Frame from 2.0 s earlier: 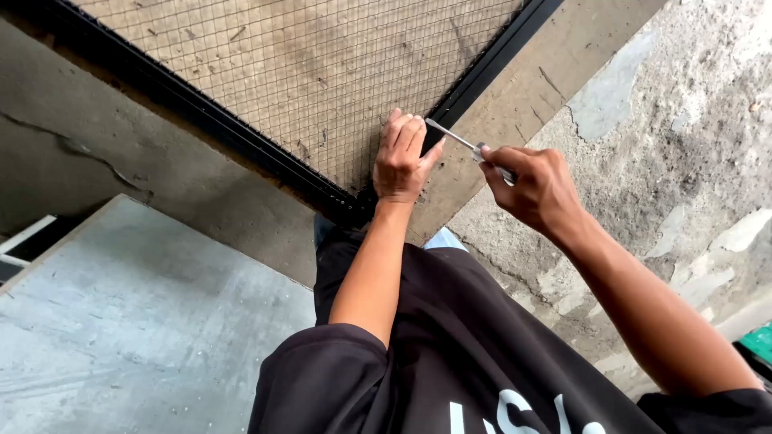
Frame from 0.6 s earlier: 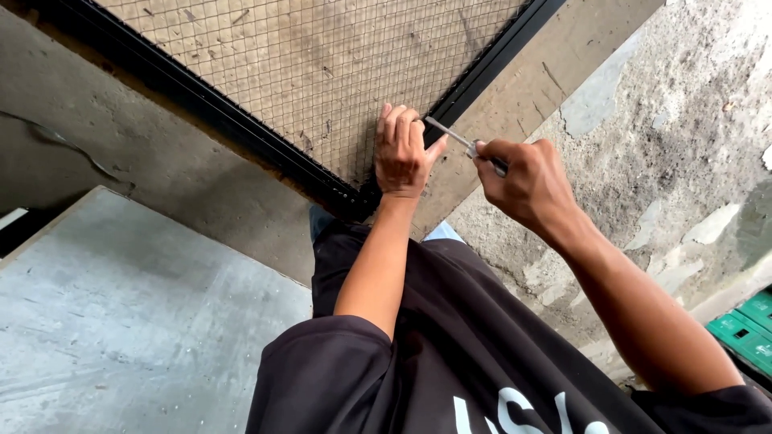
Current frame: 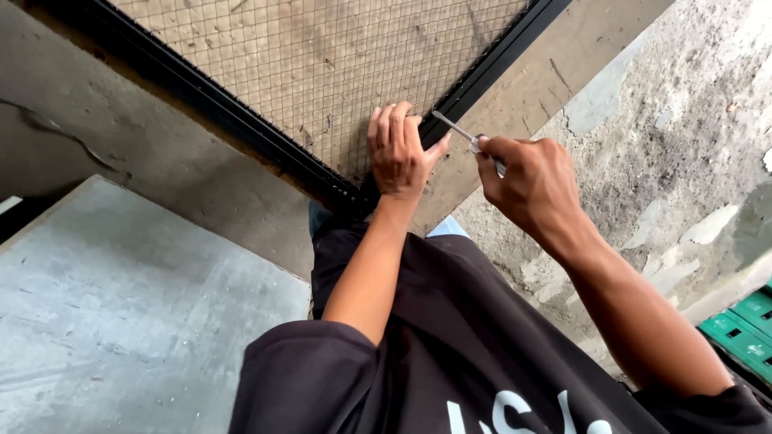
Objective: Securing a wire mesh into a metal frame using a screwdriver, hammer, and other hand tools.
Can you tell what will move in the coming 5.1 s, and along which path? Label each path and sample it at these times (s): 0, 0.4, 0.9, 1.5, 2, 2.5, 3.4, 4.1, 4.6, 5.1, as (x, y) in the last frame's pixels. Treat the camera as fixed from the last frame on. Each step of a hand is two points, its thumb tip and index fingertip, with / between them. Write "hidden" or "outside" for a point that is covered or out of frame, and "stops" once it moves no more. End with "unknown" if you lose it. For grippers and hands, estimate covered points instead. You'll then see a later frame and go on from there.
flathead screwdriver with dark translucent handle: (472, 141) (469, 148) (437, 133) (457, 160) (436, 143) (450, 160) (461, 174) (435, 187) (414, 176) (425, 179)
left hand: (450, 127)/(416, 122) (431, 145)/(410, 133) (429, 146)/(408, 135) (433, 146)/(406, 135) (430, 146)/(407, 135) (430, 145)/(407, 135) (397, 186)/(383, 161) (405, 181)/(390, 162) (402, 178)/(387, 161) (400, 185)/(387, 167)
right hand: (487, 163)/(479, 159) (486, 163)/(475, 161) (457, 164)/(458, 167) (475, 179)/(469, 176) (449, 147)/(449, 147) (464, 176)/(454, 166) (468, 194)/(465, 184) (449, 208)/(442, 201) (436, 197)/(434, 197) (439, 192)/(436, 186)

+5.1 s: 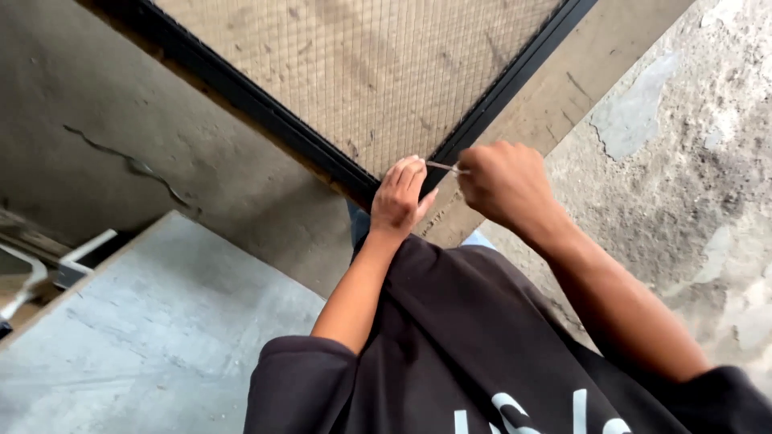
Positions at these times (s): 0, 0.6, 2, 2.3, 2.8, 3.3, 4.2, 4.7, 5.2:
flathead screwdriver with dark translucent handle: (457, 170) (499, 224) (432, 274) (428, 269) (422, 269) (381, 223) (376, 193) (385, 203) (366, 195)
left hand: (436, 186)/(423, 169) (416, 83)/(386, 41) (302, 265)/(305, 231) (233, 218)/(225, 223) (327, 193)/(392, 154) (339, 180)/(389, 170) (341, 178)/(385, 169) (342, 178)/(389, 146) (323, 168)/(372, 139)
right hand: (471, 180)/(468, 176) (499, 239)/(500, 236) (431, 288)/(437, 278) (423, 281)/(431, 275) (415, 285)/(423, 277) (371, 235)/(381, 228) (370, 201)/(371, 202) (383, 217)/(389, 212) (362, 204)/(367, 202)

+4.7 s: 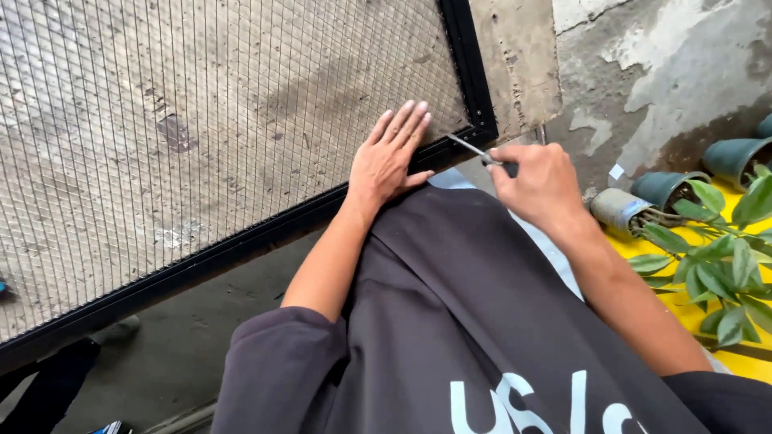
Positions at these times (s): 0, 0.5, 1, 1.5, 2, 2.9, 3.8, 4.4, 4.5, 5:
flathead screwdriver with dark translucent handle: (484, 156) (465, 168) (460, 170) (447, 174) (445, 170) (425, 178) (453, 191) (414, 226) (384, 238) (261, 267)
left hand: (433, 172)/(432, 115) (415, 182)/(416, 127) (414, 183)/(417, 129) (413, 181)/(415, 129) (413, 182)/(416, 128) (410, 183)/(391, 130) (288, 268)/(253, 260) (272, 294)/(224, 282) (268, 266)/(201, 247) (250, 255)/(234, 214)
right hand: (496, 167)/(494, 156) (472, 179)/(471, 170) (468, 182)/(466, 175) (454, 184)/(452, 178) (460, 176)/(454, 170) (429, 191)/(431, 184) (470, 204)/(461, 188) (430, 236)/(416, 218) (400, 249)/(390, 232) (268, 278)/(267, 267)

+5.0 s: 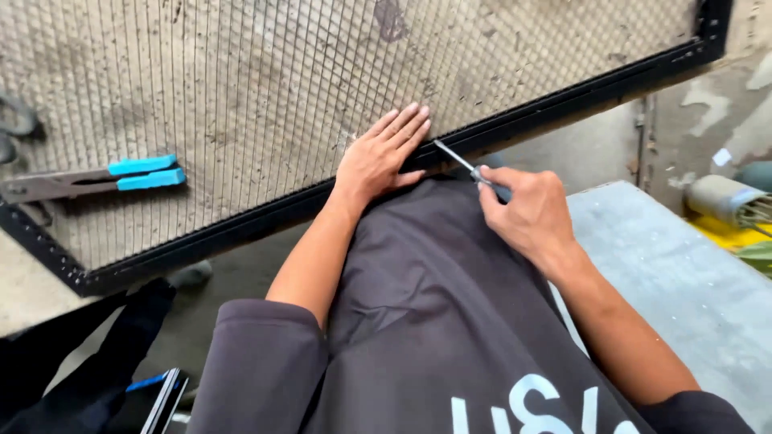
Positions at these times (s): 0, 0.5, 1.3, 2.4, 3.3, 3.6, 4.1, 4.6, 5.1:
flathead screwdriver with dark translucent handle: (475, 172) (452, 160) (460, 166) (453, 172) (411, 194) (392, 198) (387, 196) (392, 179) (398, 203)
left hand: (426, 174)/(431, 121) (429, 173)/(430, 125) (429, 174)/(431, 125) (404, 180)/(403, 142) (345, 202)/(343, 162) (357, 199)/(360, 157) (355, 200)/(360, 157) (357, 200)/(359, 161) (350, 203)/(343, 177)
right hand: (484, 184)/(481, 173) (461, 177)/(457, 174) (469, 174)/(468, 173) (462, 183)/(459, 174) (422, 206)/(419, 195) (399, 208)/(399, 198) (393, 206)/(392, 203) (397, 181)/(399, 177) (411, 214)/(401, 197)

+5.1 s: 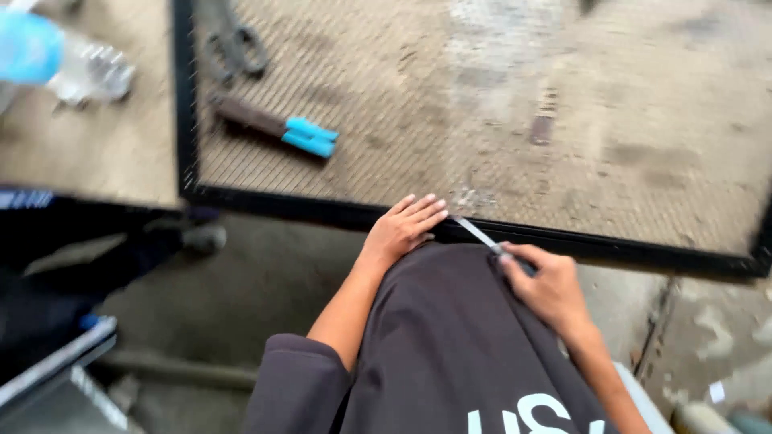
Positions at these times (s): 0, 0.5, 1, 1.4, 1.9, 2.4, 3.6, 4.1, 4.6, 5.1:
flathead screwdriver with dark translucent handle: (497, 248) (548, 234) (423, 203) (289, 183) (261, 153) (262, 146) (279, 155) (288, 166) (270, 166) (261, 171)
left hand: (435, 236)/(447, 212) (373, 242)/(348, 211) (231, 177)/(206, 156) (209, 133)/(192, 106) (197, 118)/(200, 96) (197, 94)/(203, 63) (209, 35)/(211, 3) (202, 92)/(214, 61) (199, 158)/(197, 140) (211, 172)/(215, 151)
right hand: (505, 261)/(502, 245) (558, 248)/(557, 231) (426, 214)/(436, 198) (283, 204)/(299, 180) (255, 173)/(270, 150) (256, 164)/(272, 144) (272, 177)/(292, 156) (283, 187)/(299, 167) (266, 184)/(280, 163) (264, 191)/(269, 164)

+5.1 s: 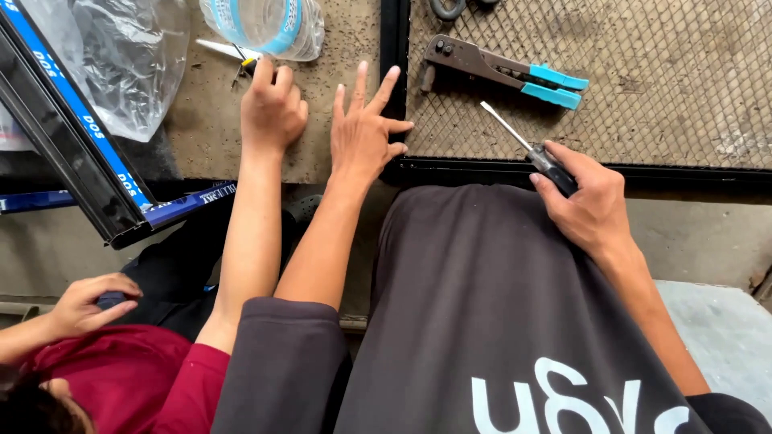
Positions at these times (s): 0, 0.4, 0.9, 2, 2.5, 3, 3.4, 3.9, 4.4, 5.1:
flathead screwdriver with dark translucent handle: (531, 151) (529, 171) (584, 187) outside outside outside stops
left hand: (404, 150)/(411, 126) (406, 153)/(415, 128) (438, 105)/(425, 72) outside outside outside outside outside outside outside
right hand: (536, 175)/(548, 142) (535, 196)/(545, 163) (583, 213)/(604, 180) outside outside outside outside outside outside outside

